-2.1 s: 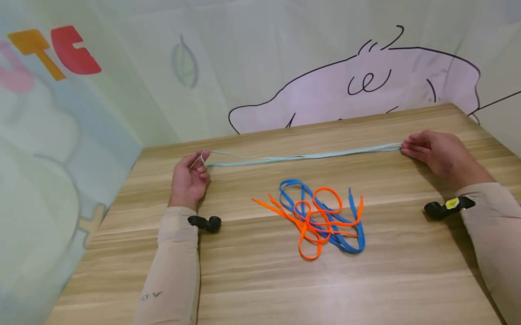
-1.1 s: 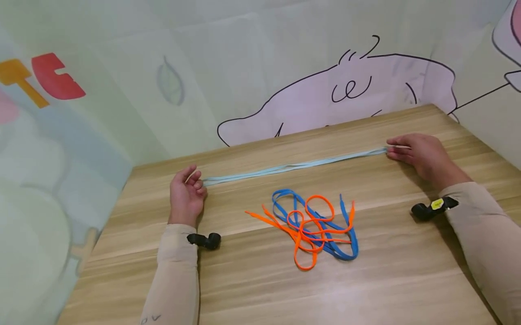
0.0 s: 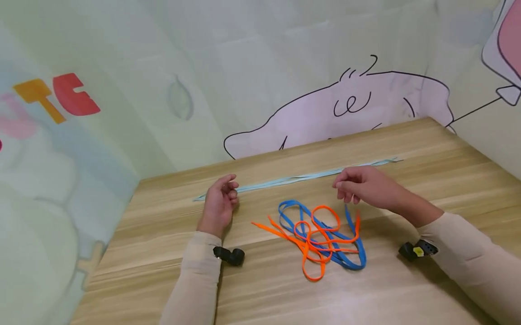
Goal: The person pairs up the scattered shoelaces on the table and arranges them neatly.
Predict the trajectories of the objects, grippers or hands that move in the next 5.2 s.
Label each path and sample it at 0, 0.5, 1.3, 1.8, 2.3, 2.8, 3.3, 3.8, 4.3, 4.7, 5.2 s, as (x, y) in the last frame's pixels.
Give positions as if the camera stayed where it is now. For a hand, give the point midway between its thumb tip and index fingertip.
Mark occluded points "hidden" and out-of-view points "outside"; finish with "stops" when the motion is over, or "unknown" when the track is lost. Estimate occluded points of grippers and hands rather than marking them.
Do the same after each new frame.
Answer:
orange shoelace: (325, 218) (325, 218) (323, 219) (322, 221) (319, 224) (322, 225) (319, 228) (315, 218) (319, 206) (319, 202) (322, 193)
left hand: (224, 176) (252, 183) (285, 217) (286, 224) (288, 225) (289, 224) (292, 223) (302, 219) (308, 222) (301, 216) (292, 211)
right hand: (325, 186) (317, 202) (315, 215) (313, 222) (313, 228) (313, 220) (315, 227) (308, 213) (310, 200) (313, 196) (322, 192)

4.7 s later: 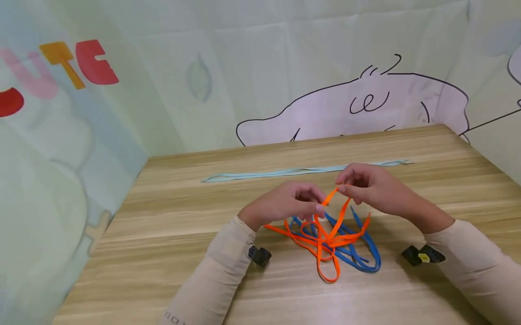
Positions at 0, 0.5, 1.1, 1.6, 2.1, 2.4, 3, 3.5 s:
orange shoelace: (333, 193) (337, 185) (341, 183) (346, 175) (345, 172) (347, 169) (347, 157) (338, 155)
left hand: (314, 206) (306, 200) (296, 190) (295, 188) (293, 188) (292, 187) (283, 172) (265, 160)
right hand: (327, 188) (336, 185) (350, 180) (358, 170) (365, 166) (375, 163) (383, 148) (382, 153)

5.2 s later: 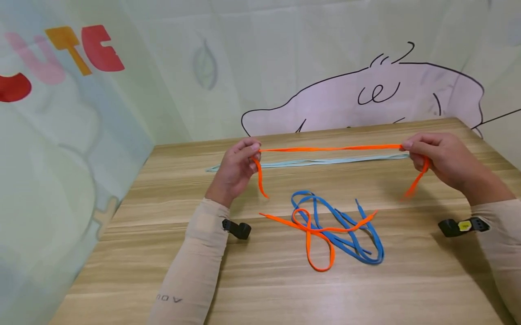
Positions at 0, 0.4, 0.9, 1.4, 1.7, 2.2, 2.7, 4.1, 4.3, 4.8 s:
orange shoelace: (334, 149) (333, 151) (331, 152) (328, 156) (327, 157) (325, 159) (327, 166) (326, 180) stops
left hand: (250, 146) (247, 148) (244, 146) (241, 148) (239, 149) (236, 149) (241, 161) (230, 176) (228, 176) (226, 181)
right hand: (390, 150) (389, 149) (392, 150) (392, 153) (391, 156) (393, 158) (398, 159) (409, 173) (410, 173) (414, 173)

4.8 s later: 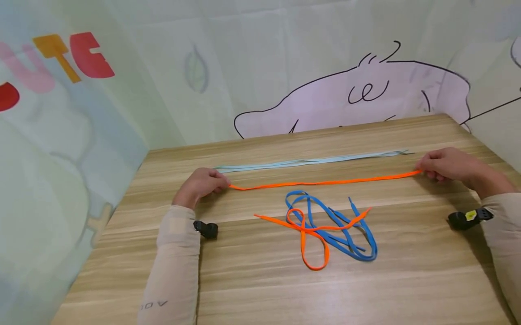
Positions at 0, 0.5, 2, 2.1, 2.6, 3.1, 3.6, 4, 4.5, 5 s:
orange shoelace: (304, 230) (304, 230) (304, 230) (303, 229) (311, 235) (311, 239) (309, 238) (313, 241) (319, 236) (321, 235)
left hand: (220, 183) (219, 179) (278, 210) (280, 213) (282, 221) (281, 224) (280, 218) (288, 216) (296, 211) (300, 210)
right hand: (405, 170) (406, 169) (390, 170) (389, 171) (371, 177) (355, 185) (335, 202) (321, 214) (313, 229) (315, 242)

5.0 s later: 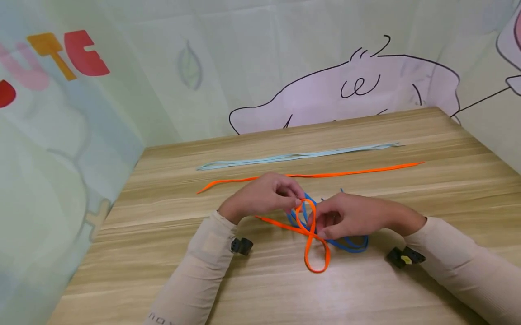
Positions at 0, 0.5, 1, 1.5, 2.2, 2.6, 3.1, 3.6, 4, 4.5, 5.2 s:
orange shoelace: (313, 226) (314, 215) (313, 193) (316, 178) (319, 169) (323, 163) (323, 162) (320, 161) (322, 161) (321, 160) (317, 152)
left hand: (292, 202) (291, 202) (286, 201) (284, 188) (273, 179) (270, 176) (261, 171) (247, 165) (246, 165) (242, 163) (225, 157)
right hand: (306, 232) (309, 214) (310, 196) (317, 185) (331, 173) (340, 165) (346, 163) (350, 165) (353, 164) (361, 163) (374, 154)

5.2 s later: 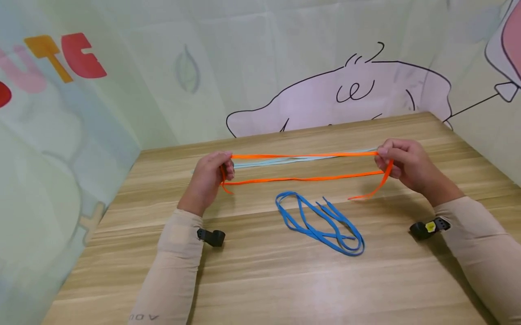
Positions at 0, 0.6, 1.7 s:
right hand: (369, 157) (383, 149) (400, 142)

